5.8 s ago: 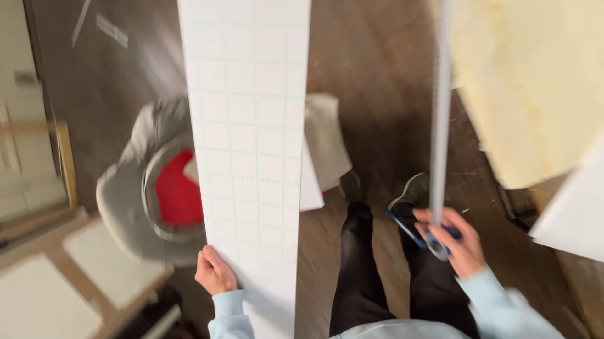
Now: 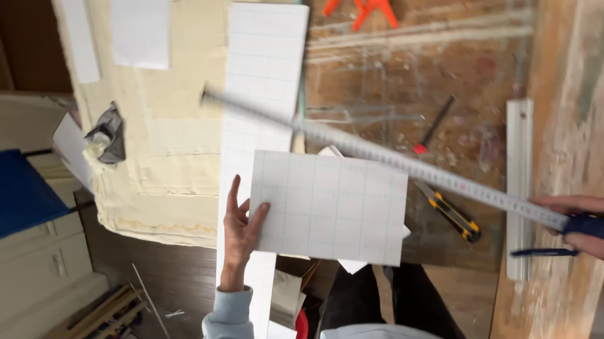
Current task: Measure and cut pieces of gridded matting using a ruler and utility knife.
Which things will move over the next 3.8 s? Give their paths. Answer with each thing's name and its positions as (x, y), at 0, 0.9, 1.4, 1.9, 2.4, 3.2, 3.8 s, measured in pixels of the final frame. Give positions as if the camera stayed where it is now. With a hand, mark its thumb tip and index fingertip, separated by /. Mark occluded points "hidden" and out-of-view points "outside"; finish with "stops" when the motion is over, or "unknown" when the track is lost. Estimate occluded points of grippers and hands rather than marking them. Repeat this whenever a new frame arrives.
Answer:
small gridded mat board: (328, 207) (284, 209) (289, 232) (292, 261) (386, 196) (365, 235) (269, 291)
stack of gridded mat boards: (351, 266) (351, 266) (351, 266) (351, 266) (351, 266) (364, 141) (160, 157)
left hand: (266, 206)/(235, 178) (224, 213)/(209, 201) (226, 253)/(218, 243) (242, 280)/(245, 278) (327, 224)/(338, 222) (305, 269)/(315, 256) (237, 331)/(243, 322)

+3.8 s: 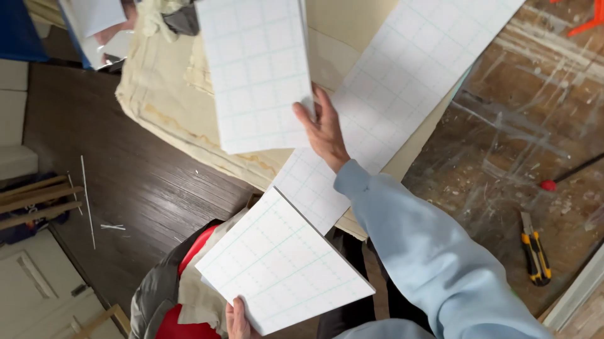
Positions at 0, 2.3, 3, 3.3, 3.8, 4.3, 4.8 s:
small gridded mat board: (281, 264) (471, 45) (522, 187) (589, 269) (531, 287) (499, 238) (493, 227)
long gridded mat strip: (387, 99) (358, 134) outside outside outside outside (565, 156)
stack of gridded mat boards: (258, 71) (237, 60) stops
left hand: (238, 296)/(241, 286) (253, 193)/(249, 193) (471, 320)/(423, 258) outside/(545, 318) (480, 294)/(464, 262) (464, 229)/(437, 201) (451, 212)/(425, 173)
right hand: (298, 107)/(307, 85) (533, 21)/outside (520, 278)/(518, 242) (509, 307)/(533, 268) (587, 294)/outside (534, 254)/(587, 236) (536, 255)/(575, 242)

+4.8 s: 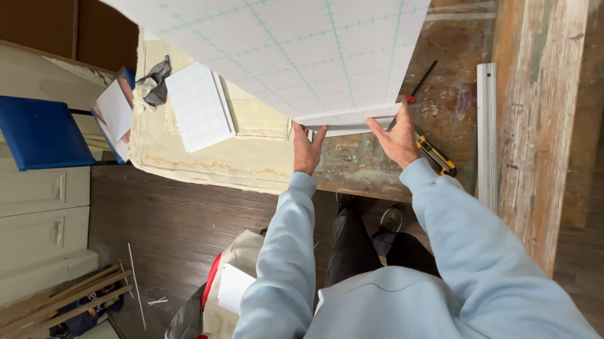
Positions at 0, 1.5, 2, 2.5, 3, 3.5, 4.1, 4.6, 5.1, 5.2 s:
small gridded mat board: (347, 121) (347, 117) (340, 121) (340, 118) (342, 139) (333, 167) (312, 182) (317, 152) (318, 134) (318, 133)
long gridded mat strip: (316, 47) (351, 57) (339, 61) (333, 64) (364, 35) (334, 50) (289, 84) (277, 55) (292, 57) (293, 60)
left hand: (327, 127)/(299, 110) (318, 123)/(307, 115) (315, 121)/(305, 110) (314, 119)/(301, 106) (309, 126)/(296, 117) (290, 130)/(277, 115) (280, 150)/(278, 139) (293, 128)/(290, 123) (295, 107)/(295, 108) (296, 106)/(296, 107)
right hand: (368, 120)/(384, 99) (374, 118)/(383, 104) (371, 122)/(380, 110) (371, 120)/(379, 110) (382, 133)/(379, 119) (380, 152)/(374, 138) (351, 171)/(346, 158) (336, 134)/(339, 128) (334, 116)/(337, 115) (334, 116)/(336, 114)

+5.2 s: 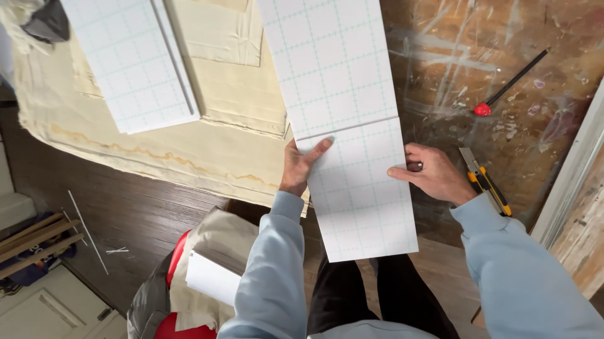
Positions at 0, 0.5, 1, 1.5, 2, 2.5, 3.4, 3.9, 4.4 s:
small gridded mat board: (361, 192) (364, 188) (359, 178) (364, 180) (375, 179) (391, 184) (381, 172) (353, 165) (353, 162)
long gridded mat strip: (330, 58) (341, 64) (338, 77) stops
black pencil with red topper: (513, 81) (513, 81) (513, 81) (513, 81) (513, 81) (513, 81) (513, 81) (513, 81) (444, 61)
left hand: (329, 143)/(325, 133) (336, 136)/(313, 116) (372, 172)/(365, 143) (374, 171)/(368, 142) (383, 173)/(379, 146) (389, 173)/(387, 145) (386, 165)/(382, 137) (372, 160)/(357, 127) (367, 161)/(354, 128)
right hand: (391, 173)/(391, 162) (395, 169)/(394, 159) (390, 165)/(392, 154) (391, 164)/(419, 160) (402, 276)/(406, 255) (407, 261)/(421, 236) (371, 262)/(376, 235) unknown

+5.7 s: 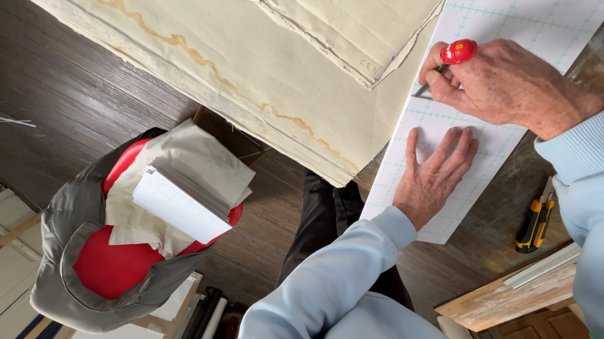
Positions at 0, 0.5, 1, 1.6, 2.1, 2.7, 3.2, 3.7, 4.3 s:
small gridded mat board: (436, 169) (434, 168) (437, 169) (435, 170) (437, 173) (435, 171) (434, 173) (455, 195) (403, 196)
black pencil with red topper: (440, 71) (427, 68) (439, 73) (435, 72) (597, 102) (570, 104) outside (460, 257) (434, 249)
left hand: (452, 174)/(474, 140) (455, 174)/(473, 140) (452, 174)/(472, 140) (451, 174)/(473, 140) (456, 181)/(471, 141) (454, 182)/(472, 141) (454, 182)/(472, 144) (442, 183)/(446, 142) (356, 204)/(329, 170)
right hand: (442, 78)/(447, 72) (427, 76)/(431, 66) (440, 80)/(448, 75) (433, 78)/(440, 77) (600, 101)/(585, 101) (584, 107)/(571, 106) outside (466, 254)/(477, 242) (451, 246)/(466, 231)

